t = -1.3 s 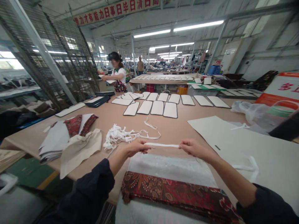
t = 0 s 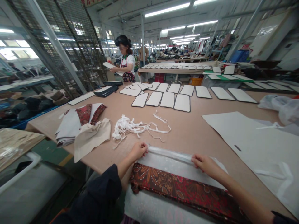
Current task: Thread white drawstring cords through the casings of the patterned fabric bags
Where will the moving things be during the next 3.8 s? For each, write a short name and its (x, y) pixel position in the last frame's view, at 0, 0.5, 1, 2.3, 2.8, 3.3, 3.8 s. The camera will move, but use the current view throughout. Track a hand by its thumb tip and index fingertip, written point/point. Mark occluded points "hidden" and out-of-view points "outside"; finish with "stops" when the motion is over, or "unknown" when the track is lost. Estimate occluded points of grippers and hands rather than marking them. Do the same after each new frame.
white flat cord: (169, 155) (169, 155) (170, 154) (175, 152) (173, 150) (175, 152) (172, 151)
red patterned fabric panel with white backing: (172, 166) (172, 166) (172, 166) (180, 163) (179, 162) (180, 164) (192, 166)
left hand: (148, 148)/(147, 148) (148, 145)/(146, 147) (146, 148)/(147, 149) (152, 154)/(163, 151) (151, 154)/(159, 148) (152, 154)/(162, 151) (181, 161)/(182, 160)
right hand: (193, 160)/(194, 165) (194, 159)/(188, 157) (194, 159)/(192, 160) (195, 157)/(193, 158) (195, 153)/(194, 154) (196, 157)/(194, 158) (205, 159)/(202, 158)

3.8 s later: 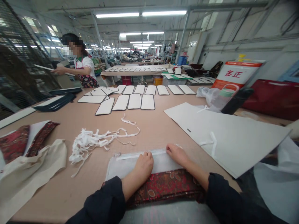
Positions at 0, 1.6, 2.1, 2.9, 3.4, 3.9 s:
red patterned fabric panel with white backing: (156, 164) hidden hidden (145, 161) stops

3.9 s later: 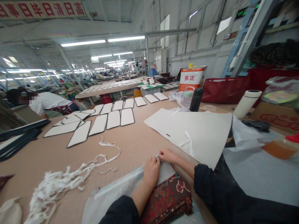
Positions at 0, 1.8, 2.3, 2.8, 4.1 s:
white flat cord: (126, 178) (129, 184) (131, 184) (134, 184) (134, 183)
red patterned fabric panel with white backing: (128, 187) (125, 192) (119, 202) (112, 214) (120, 209)
left hand: (158, 164)/(160, 161) (155, 175)/(155, 176) unknown
right hand: (161, 156)/(160, 158) (155, 169)/(150, 172) unknown

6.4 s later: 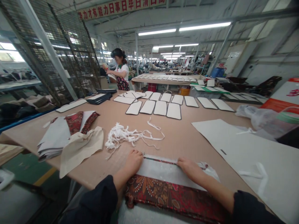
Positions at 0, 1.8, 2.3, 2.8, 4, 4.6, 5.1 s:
white flat cord: hidden hidden hidden (196, 140) (185, 140) (166, 160) (163, 160)
red patterned fabric panel with white backing: (164, 171) (174, 194) stops
red patterned fabric panel with white backing: hidden (167, 172) (152, 164) (171, 171) stops
left hand: (143, 159)/(142, 160) (150, 160)/(149, 163) (143, 149)/(146, 144) (139, 141)/(140, 138) (164, 168)/(164, 167) (155, 158)/(154, 157) unknown
right hand: (178, 165)/(176, 168) (157, 158)/(152, 159) (156, 139)/(155, 139) (194, 133)/(193, 136) (184, 144)/(182, 145) (171, 162)/(172, 165) (176, 161)/(178, 164)

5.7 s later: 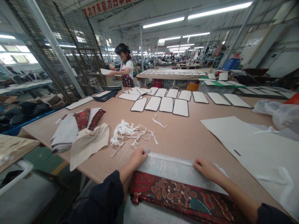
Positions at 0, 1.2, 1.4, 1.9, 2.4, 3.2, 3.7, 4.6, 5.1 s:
white flat cord: (169, 159) (174, 157) (175, 158) (172, 157) (176, 157) (179, 158) (191, 159) (177, 155) (175, 155)
red patterned fabric panel with white backing: (173, 170) (183, 169) (186, 169) (207, 174) (179, 163) (194, 171) (218, 176) (201, 166) (197, 166)
left hand: (146, 155)/(146, 157) (153, 158)/(160, 154) (154, 159)/(163, 156) (187, 166)/(187, 167) (188, 166)/(194, 162) (158, 161)/(163, 160) (185, 160)/(185, 161) (217, 166)/(214, 167) (216, 168)/(217, 165)
right hand: (195, 164)/(197, 169) (196, 163)/(196, 165) (196, 163)/(196, 165) (209, 166)/(209, 167) (222, 169)/(219, 169) (222, 176)/(212, 172) (226, 173)/(225, 175) (221, 165)/(219, 162) (219, 163)/(218, 163)

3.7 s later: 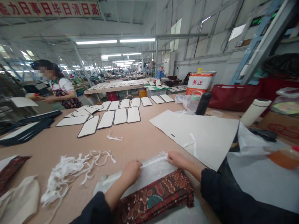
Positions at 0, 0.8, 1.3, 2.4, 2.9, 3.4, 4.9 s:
white flat cord: (146, 164) (134, 168) (133, 169) (130, 171) hidden hidden hidden
red patterned fabric panel with white backing: (149, 174) (134, 176) (133, 176) (130, 177) (151, 175) (140, 182) (135, 185)
left hand: (139, 170)/(141, 170) (163, 158)/(163, 159) (163, 160)/(164, 157) (158, 159)/(158, 159) (146, 171)/(146, 171) (112, 185)/(114, 187) (105, 192)/(106, 196)
right hand: (170, 160)/(170, 162) (166, 155)/(165, 154) (165, 154)/(165, 155) (165, 156)/(162, 158) (165, 163)/(161, 164) unknown

